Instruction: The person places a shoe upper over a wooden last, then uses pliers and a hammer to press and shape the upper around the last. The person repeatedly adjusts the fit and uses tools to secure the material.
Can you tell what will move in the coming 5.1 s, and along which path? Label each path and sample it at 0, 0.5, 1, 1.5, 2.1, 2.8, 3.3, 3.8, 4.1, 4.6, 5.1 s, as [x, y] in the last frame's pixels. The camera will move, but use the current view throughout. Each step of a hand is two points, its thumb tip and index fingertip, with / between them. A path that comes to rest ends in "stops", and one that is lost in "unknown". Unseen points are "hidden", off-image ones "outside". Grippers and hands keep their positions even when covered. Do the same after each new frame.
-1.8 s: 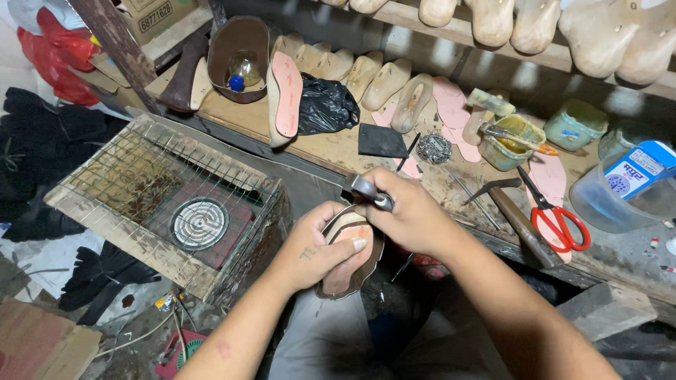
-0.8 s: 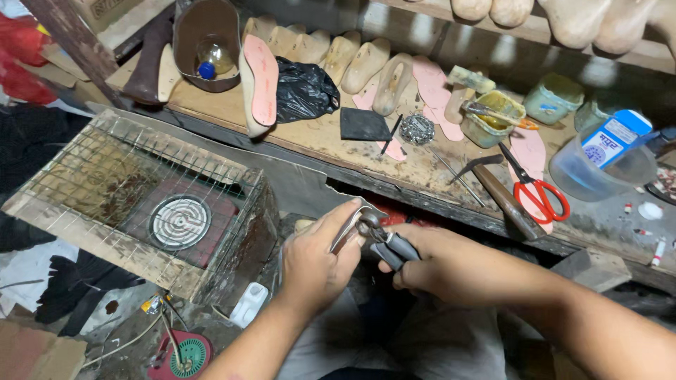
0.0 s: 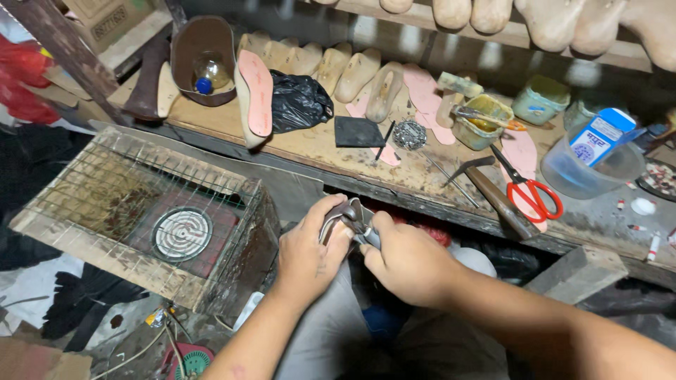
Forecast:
brown shoe upper on wooden last with pink insole: [338, 224] [332, 233] [312, 222] [311, 226] [299, 236] [313, 221] [332, 216] [360, 275] [363, 276] [365, 278] [332, 250]
metal lasting pliers: [363, 229] [351, 205] [323, 210] [320, 215] [304, 235] [407, 168] [413, 179] stops
wooden-handled cobbler's hammer: [495, 196] [495, 196] [495, 196] [495, 196] [495, 196] [495, 196] [486, 185] [475, 254] [463, 270] [489, 221] [505, 182]
left hand: [350, 231]/[340, 196] [323, 216]/[323, 184] [297, 197]/[304, 176] [292, 205]/[298, 183] [287, 213]/[291, 200] [293, 204]/[289, 175] [337, 225]/[326, 193] [380, 267]/[387, 264] [381, 265]/[387, 263] [384, 270]/[385, 259] [325, 234]/[335, 215]
right hand: [365, 249]/[381, 235] [364, 227]/[377, 214] [331, 226]/[339, 218] [331, 253]/[343, 237] [321, 263]/[326, 250] [406, 185]/[424, 159] [484, 195]/[502, 188] [459, 272]/[467, 258] [450, 282]/[455, 273] [483, 243]/[496, 232] [508, 201]/[519, 186]

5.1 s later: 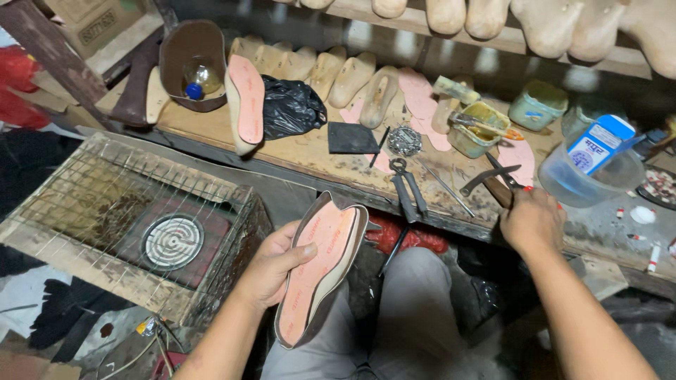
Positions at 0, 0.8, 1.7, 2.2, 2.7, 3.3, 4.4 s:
brown shoe upper on wooden last with pink insole: [320, 266] [328, 318] [349, 327] [348, 326] [363, 339] [357, 265] [363, 286]
metal lasting pliers: [406, 187] [406, 187] [406, 187] [406, 187] [406, 187] [401, 183] [414, 297]
wooden-handled cobbler's hammer: [501, 192] [516, 209] stops
left hand: [313, 250]/[323, 228] [303, 288]/[319, 267] [321, 298]/[336, 292] [318, 283]/[333, 282] [327, 296]/[391, 300] [399, 288]/[382, 228] [384, 294]/[389, 273]
right hand: [504, 211]/[515, 196] [339, 264]/[330, 256] [382, 285]/[376, 286] [372, 279]/[359, 278] [393, 295]/[372, 294] [397, 212]/[414, 172] [418, 322]/[420, 292]

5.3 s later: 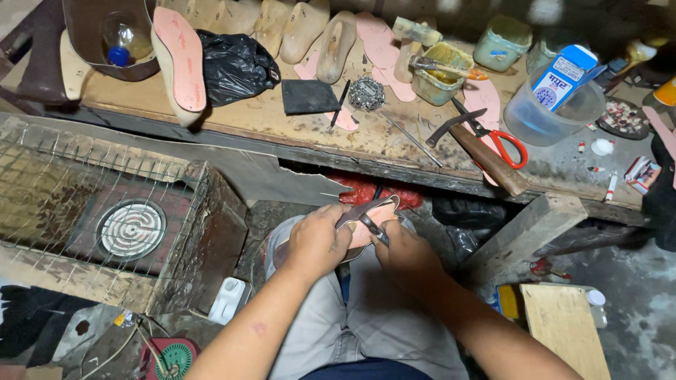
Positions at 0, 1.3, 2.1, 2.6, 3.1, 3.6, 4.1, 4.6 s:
brown shoe upper on wooden last with pink insole: [346, 230] [353, 222] [295, 253] [320, 233] [322, 239] stops
metal lasting pliers: [375, 230] [403, 220] [313, 227] [332, 267] [330, 278] [318, 266] [314, 263] [311, 269]
left hand: [349, 227]/[347, 210] [357, 231]/[345, 198] [290, 258]/[288, 224] [300, 262]/[295, 232] [305, 279]/[298, 246] [287, 265]/[291, 235] [285, 260]/[293, 231] [299, 246]/[293, 231]
right hand: [379, 246]/[388, 238] [384, 239]/[399, 222] [317, 232]/[310, 216] [337, 289]/[329, 283] [338, 301]/[331, 279] [317, 277]/[322, 264] [319, 281]/[326, 269] [316, 283]/[322, 266]

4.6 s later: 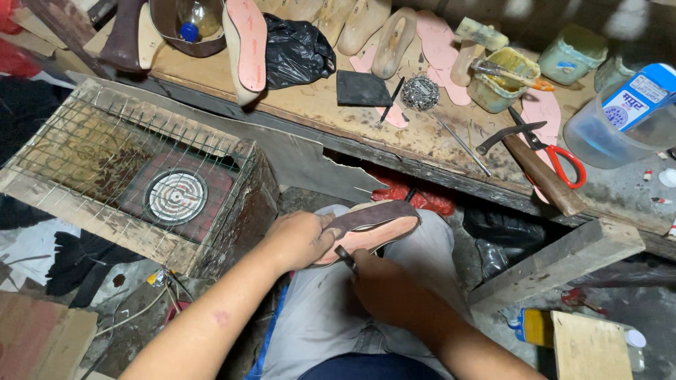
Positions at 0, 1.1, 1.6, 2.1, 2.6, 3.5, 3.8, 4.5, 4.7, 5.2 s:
brown shoe upper on wooden last with pink insole: [359, 231] [330, 223] [314, 197] [320, 184] [318, 187] [313, 166] [321, 170] [327, 223] [303, 207] [300, 212]
metal lasting pliers: [346, 259] [391, 225] [382, 228] [388, 205] [384, 219] [406, 211] [406, 215] [410, 224] [390, 189] [354, 169]
left hand: [337, 234]/[331, 219] [282, 216]/[280, 222] [300, 215]/[314, 196] [296, 183]/[324, 177] [297, 182]/[328, 180] [289, 161]/[310, 154] [292, 159]/[322, 150] [267, 184]/[273, 162] [281, 182]/[269, 150] [299, 206]/[290, 165]
right hand: [350, 273]/[356, 257] [379, 230]/[374, 223] [364, 240]/[363, 220] [366, 216]/[369, 198] [348, 234]/[364, 206] [382, 214]/[386, 200] [381, 219]/[386, 203] [397, 229]/[392, 211] [365, 205]/[374, 193] [325, 192]/[332, 171]

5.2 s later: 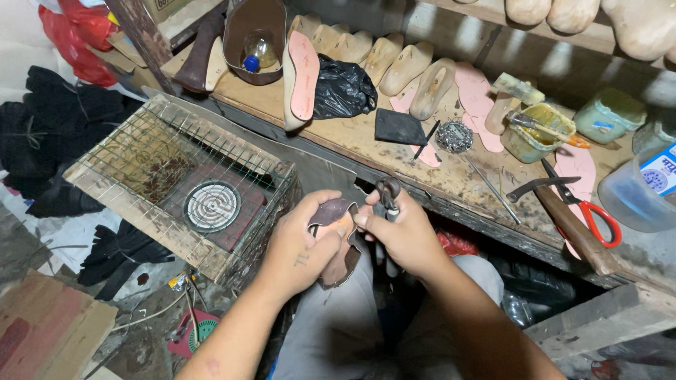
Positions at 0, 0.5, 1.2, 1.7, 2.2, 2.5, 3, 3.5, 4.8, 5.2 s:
brown shoe upper on wooden last with pink insole: [336, 236] [347, 236] [357, 236] [341, 230] [345, 247] [342, 250] [340, 238] [366, 233] [349, 245] [338, 243]
metal lasting pliers: [388, 203] [381, 258] [372, 250] [364, 270] [370, 279] [372, 282] [370, 268] [390, 247] [364, 225] [358, 243]
left hand: [336, 231]/[332, 192] [354, 245]/[357, 211] [352, 243]/[357, 206] [335, 238]/[338, 205] [351, 251]/[349, 224] [339, 253]/[345, 228] [340, 239]/[336, 209] [363, 248]/[369, 217] [346, 213]/[351, 202] [335, 221]/[338, 206]
right hand: [358, 220]/[367, 201] [381, 287]/[355, 269] [358, 252]/[369, 240] [368, 289]/[347, 281] [377, 289]/[347, 287] [368, 305]/[356, 300] [359, 279]/[339, 277] [387, 265]/[389, 229] [379, 269]/[389, 242] [362, 261]/[363, 249]

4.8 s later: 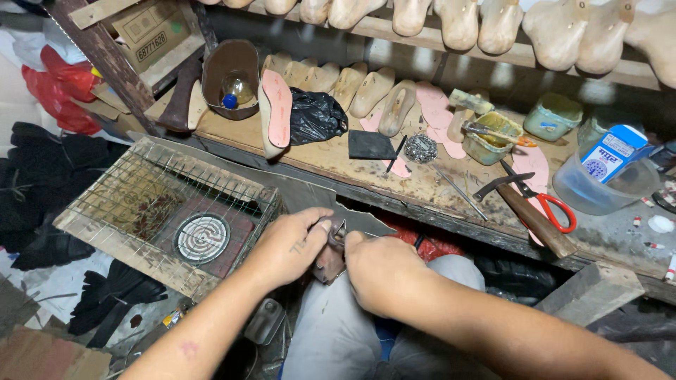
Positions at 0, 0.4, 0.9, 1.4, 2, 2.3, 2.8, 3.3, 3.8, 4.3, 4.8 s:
brown shoe upper on wooden last with pink insole: [330, 253] [320, 253] [323, 251] [313, 257] [323, 248] [315, 249] [315, 257] [321, 250] [318, 259] [328, 257] [328, 255]
metal lasting pliers: [342, 234] [338, 252] [339, 243] [333, 267] [341, 251] [326, 241] [328, 268] [337, 259] [331, 277] [342, 269] [328, 282]
left hand: [324, 224]/[328, 215] [314, 233]/[317, 220] [318, 237]/[322, 220] [314, 237]/[317, 225] [328, 250]/[323, 233] [309, 229]/[313, 217] [307, 243]/[308, 230] [319, 246]/[318, 227] [313, 244]/[312, 235] [321, 264]/[317, 246] [313, 249]/[312, 238]
right hand: [360, 273]/[366, 247] [343, 267]/[344, 256] [346, 257]/[355, 247] [329, 287]/[327, 287] [361, 269]/[366, 260] [332, 267]/[340, 255] [338, 284]/[338, 269] [338, 269]/[344, 258] [329, 298]/[330, 299] [349, 284]/[359, 274] [329, 306]/[328, 299]

